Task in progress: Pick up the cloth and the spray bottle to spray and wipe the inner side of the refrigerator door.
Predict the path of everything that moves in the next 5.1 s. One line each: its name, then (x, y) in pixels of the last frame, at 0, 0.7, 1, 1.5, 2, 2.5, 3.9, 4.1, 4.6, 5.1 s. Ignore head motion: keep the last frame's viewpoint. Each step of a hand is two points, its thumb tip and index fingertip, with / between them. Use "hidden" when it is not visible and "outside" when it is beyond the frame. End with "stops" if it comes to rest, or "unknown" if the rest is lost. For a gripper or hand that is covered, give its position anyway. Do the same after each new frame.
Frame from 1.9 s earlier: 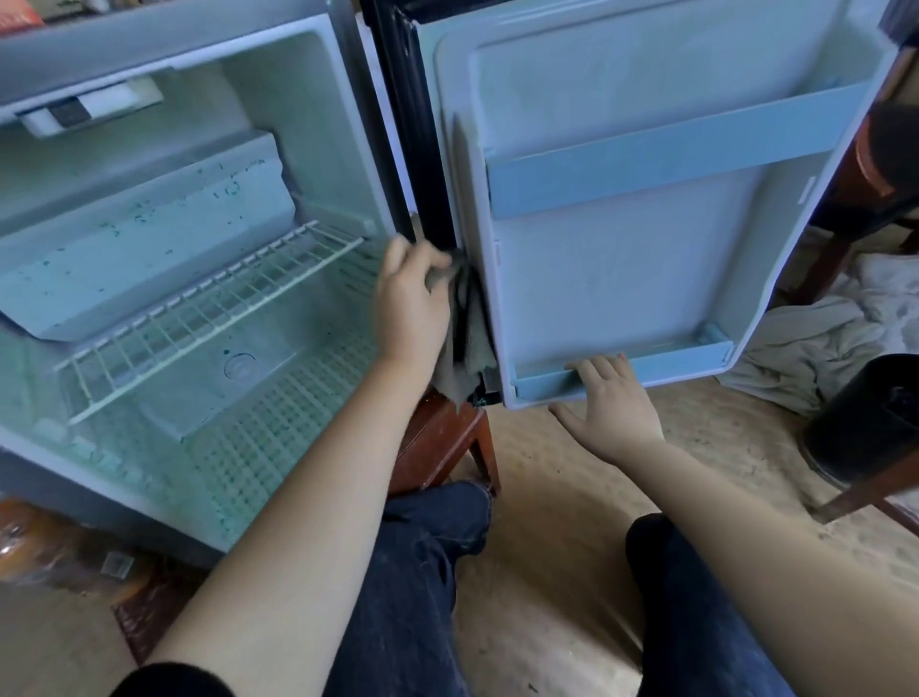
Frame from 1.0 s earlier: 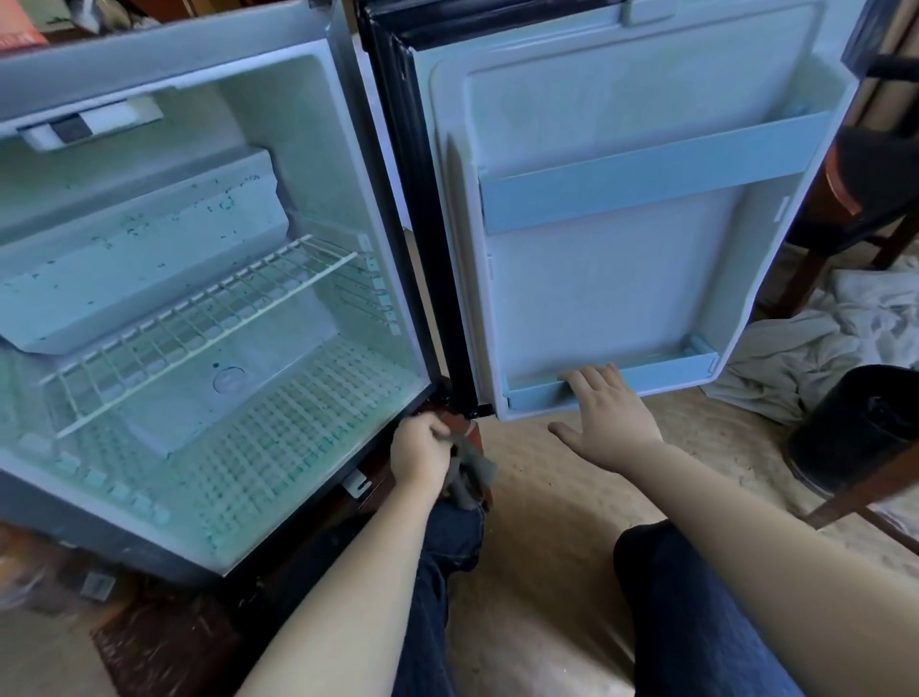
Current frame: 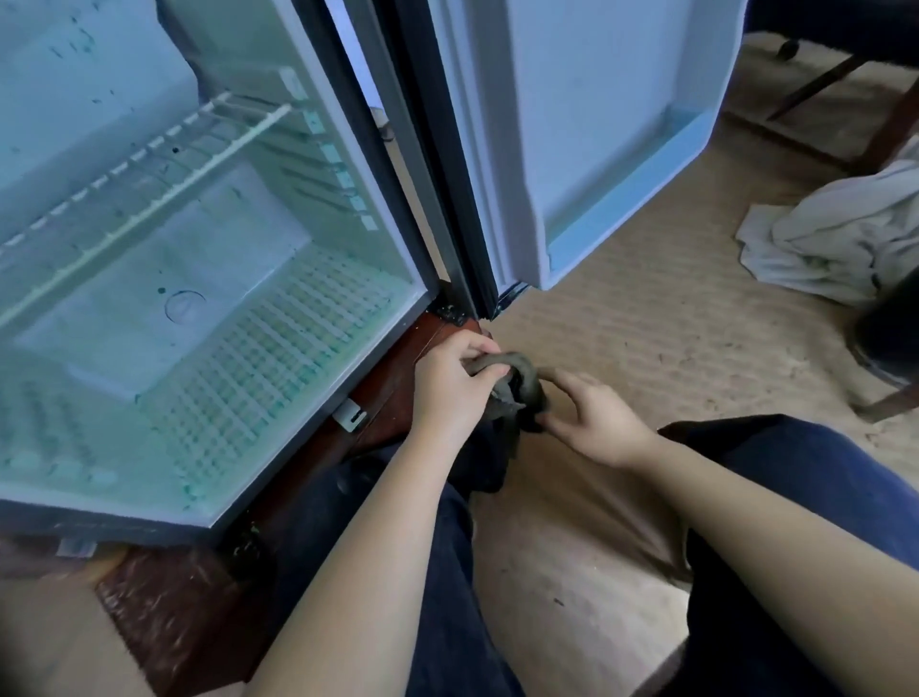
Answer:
dark gray-green cloth: (515, 387) (511, 323) (512, 305) (527, 344) (495, 317) (521, 297) (654, 244) (704, 229) (751, 191) (656, 262)
mini refrigerator door: (589, 93) (589, 93) (589, 93) (563, 52) (580, 76) (577, 81) outside outside outside outside
left hand: (503, 366)/(501, 353) (462, 345)/(466, 338) (491, 319)/(497, 311) (564, 242)/(569, 223) (606, 188)/(584, 189) (604, 181)/(584, 182) (750, 123)/(756, 110) (715, 114)/(748, 91) (760, 116)/(784, 110) (783, 105)/(783, 104)
right hand: (540, 420)/(533, 379) (517, 327)/(525, 302) (511, 323)/(508, 319) (540, 327)/(539, 318) (493, 365)/(510, 297) (501, 324)/(529, 267) (664, 234)/(663, 226) (706, 217)/(707, 215) (754, 209)/(765, 178) (701, 231)/(693, 207)

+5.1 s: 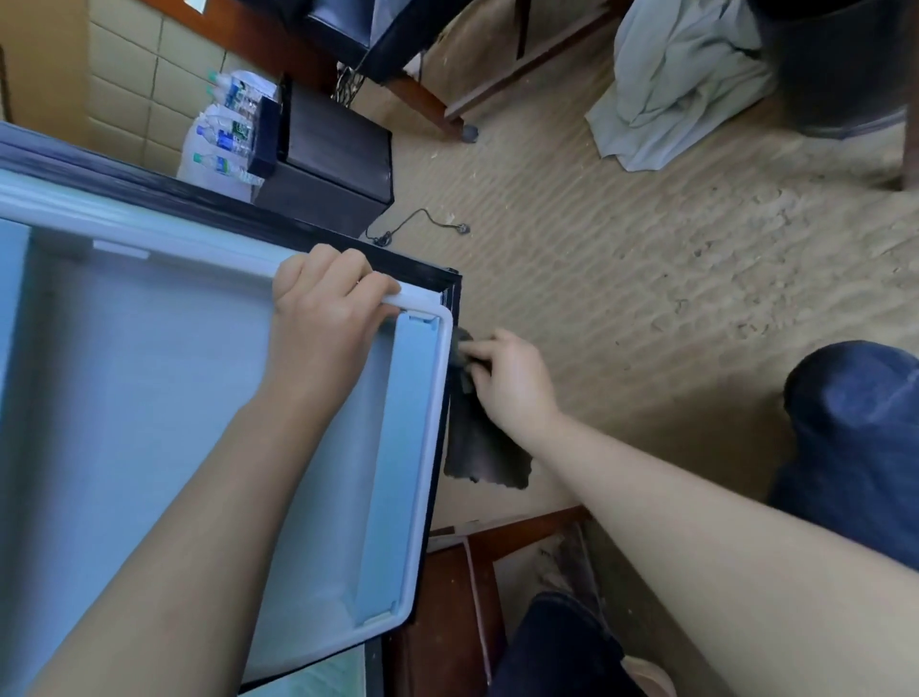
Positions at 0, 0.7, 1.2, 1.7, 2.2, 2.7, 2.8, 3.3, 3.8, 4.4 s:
dark gray-green cloth: (474, 424) (443, 412) (434, 521) (416, 543) (441, 543) (456, 310) (458, 358) (418, 508) (388, 573) (309, 526)
mini refrigerator door: (165, 424) (163, 429) (172, 432) (166, 441) (156, 429) (169, 437) (165, 430) (144, 478) (122, 506) outside
left hand: (380, 281)/(376, 287) (342, 372)/(335, 356) (345, 412)/(354, 420) (339, 407)/(349, 413) (340, 407)/(349, 414) (371, 446)/(381, 447) (365, 441)/(376, 441) (307, 515)/(280, 557) (309, 528)/(280, 579) (195, 609)/(226, 594)
right hand: (478, 359)/(454, 345) (430, 384)/(414, 360) (431, 491)/(402, 485) (428, 544)/(399, 538) (432, 513)/(403, 508) (461, 328)/(436, 294) (454, 371)/(424, 342) (418, 513)/(395, 483) (410, 593)/(386, 580) (328, 534)/(292, 517)

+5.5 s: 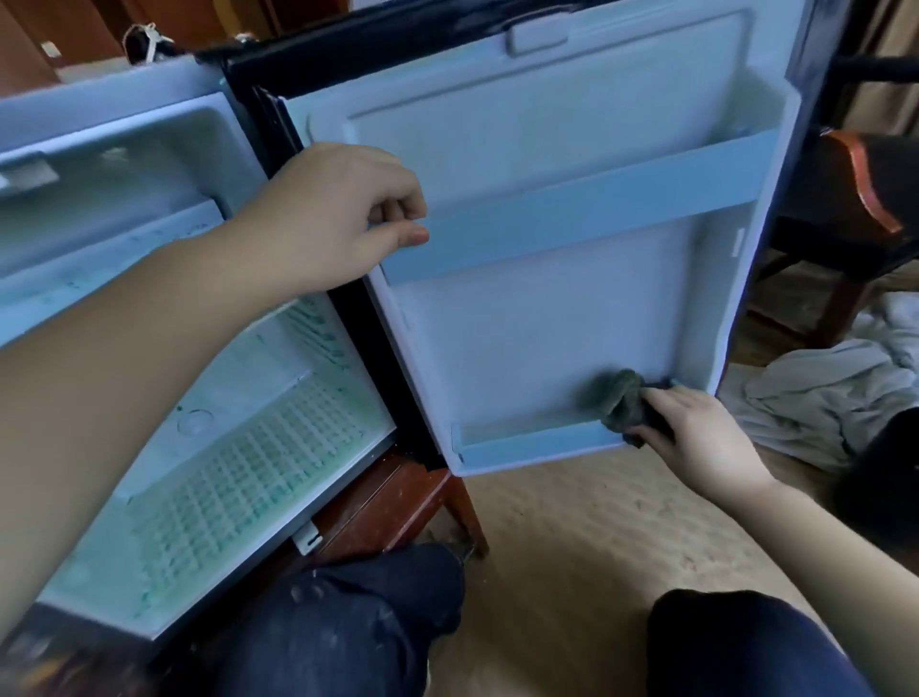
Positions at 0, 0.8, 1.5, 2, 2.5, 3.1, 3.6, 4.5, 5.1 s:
dark gray-green cloth: (629, 404) (445, 421) (356, 414) (306, 212) (369, 270) (421, 407) (438, 440) (563, 368) (810, 471)
mini refrigerator door: (553, 244) (554, 257) (509, 254) (491, 236) (470, 222) (472, 236) (490, 233) (510, 355) (524, 372)
left hand: (429, 228)/(413, 219) (414, 233)/(399, 230) (325, 360)/(321, 334) (335, 205)/(327, 189) (378, 251)/(360, 250) (419, 388)/(416, 384) (435, 432)/(435, 425) (533, 217)/(515, 176) (720, 273)/(636, 344)
right hand: (639, 439)/(656, 434) (421, 447)/(445, 457) (368, 341)/(333, 321) (420, 232)/(469, 237) (406, 231)/(457, 227) (394, 229)/(454, 230) (398, 234)/(447, 235) (542, 279)/(555, 188) (826, 502)/(819, 458)

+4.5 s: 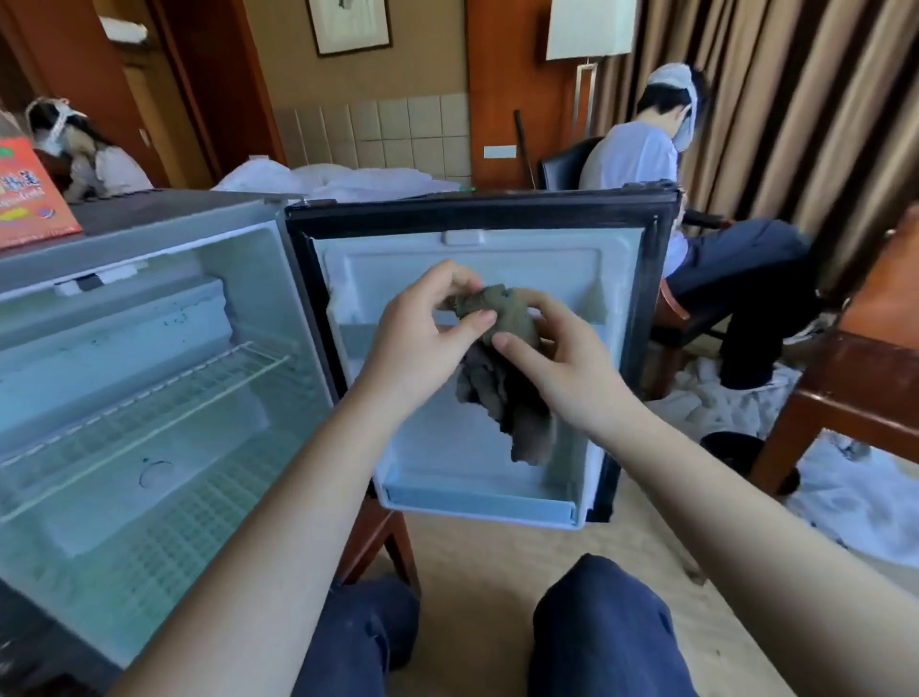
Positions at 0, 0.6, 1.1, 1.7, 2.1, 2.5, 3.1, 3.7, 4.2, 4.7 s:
dark gray-green cloth: (503, 371) (614, 433) (682, 200) (426, 208) (513, 200) (346, 217) (580, 198) (632, 276) (632, 306) (600, 476)
mini refrigerator door: (481, 366) (480, 380) (470, 373) (487, 372) (482, 366) (492, 341) (480, 354) (466, 356) (465, 338) (463, 330)
left hand: (488, 312)/(483, 297) (557, 334)/(530, 367) (550, 331)/(519, 359) (421, 335)/(427, 344) (382, 342)/(388, 328) (396, 363)/(396, 350) (397, 333)/(398, 318) (532, 325)/(511, 333) (529, 323)/(507, 325) (525, 321)/(507, 319)
right hand: (495, 335)/(496, 301) (624, 449)/(615, 424) (707, 222)/(704, 180) (351, 205)/(320, 189) (512, 213)/(494, 188) (286, 242)/(269, 237) (608, 193)/(584, 174) (659, 290)/(648, 269) (639, 288)/(632, 259) (613, 476)/(606, 479)

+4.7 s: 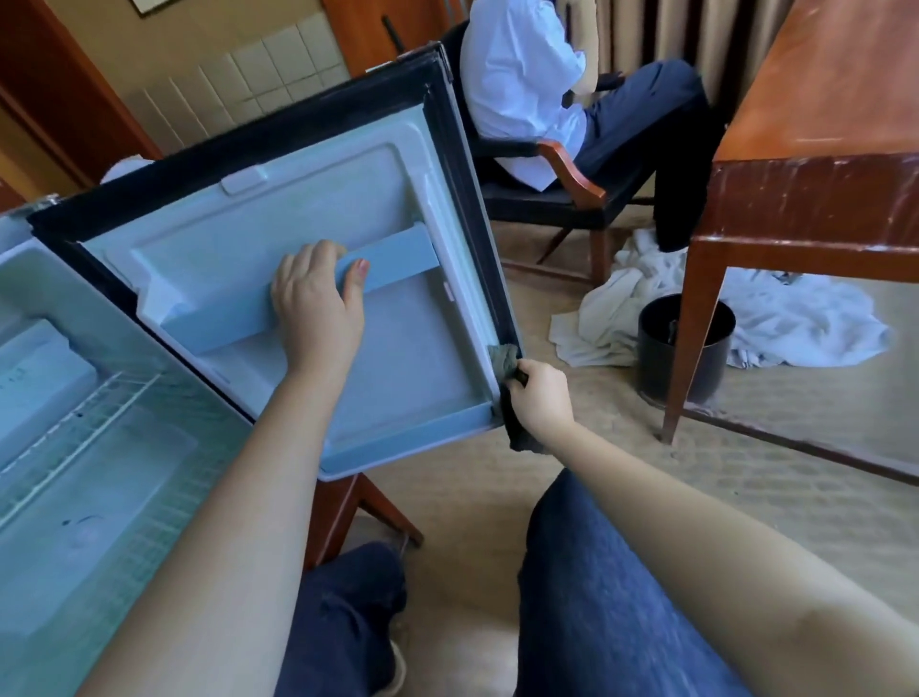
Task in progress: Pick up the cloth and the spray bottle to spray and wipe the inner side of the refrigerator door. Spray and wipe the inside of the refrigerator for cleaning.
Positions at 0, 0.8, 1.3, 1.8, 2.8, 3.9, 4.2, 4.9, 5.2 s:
dark gray-green cloth: (510, 388) (528, 395) (521, 409) (491, 279) (188, 566) (95, 550) (153, 553) (206, 480) (188, 492)
mini refrigerator door: (316, 287) (318, 276) (316, 278) (319, 278) (344, 300) stops
left hand: (353, 259)/(339, 263) (357, 248)/(336, 250) (356, 251)/(337, 257) (357, 252)/(346, 238) (121, 556)/(106, 558) (43, 540)/(33, 540) (80, 550)/(78, 543) outside outside
right hand: (522, 383)/(517, 389) (540, 386)/(542, 381) (525, 384)/(521, 382) (503, 266)/(496, 257) (215, 532)/(177, 510) (132, 509)/(119, 504) (171, 538)/(155, 528) (192, 454)/(204, 445) (196, 514)/(196, 497)

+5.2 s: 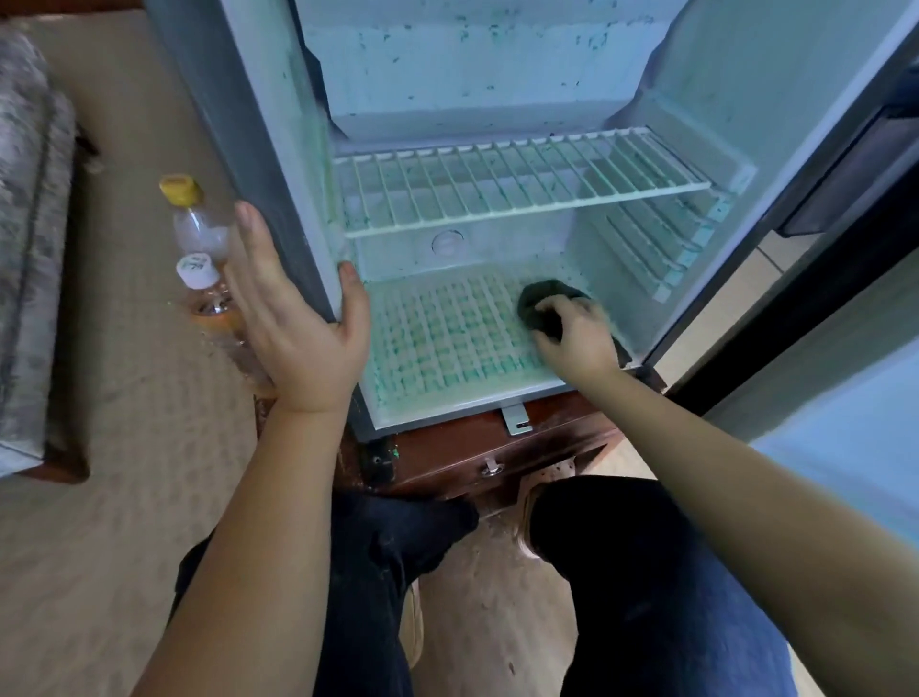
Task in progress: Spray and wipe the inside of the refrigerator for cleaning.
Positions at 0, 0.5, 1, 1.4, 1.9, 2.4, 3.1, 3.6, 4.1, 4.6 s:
dark gray-green cloth: (546, 306) (550, 245) (545, 261) (587, 335) (563, 293) (551, 261) (569, 301) (530, 265) (553, 324) (546, 419)
left hand: (329, 257)/(229, 219) (336, 258)/(250, 213) (335, 257)/(252, 215) (334, 255)/(242, 208) (333, 254)/(251, 211) (329, 257)/(245, 219) (339, 257)/(253, 208) stops
right hand: (536, 334)/(543, 314) (581, 256)/(567, 231) (552, 277)/(549, 248) (608, 353)/(586, 317) (578, 310)/(567, 273) (559, 282)/(564, 262) (587, 321)/(589, 301) (537, 279)/(526, 252) (563, 338)/(539, 315) (579, 373)/(558, 368)

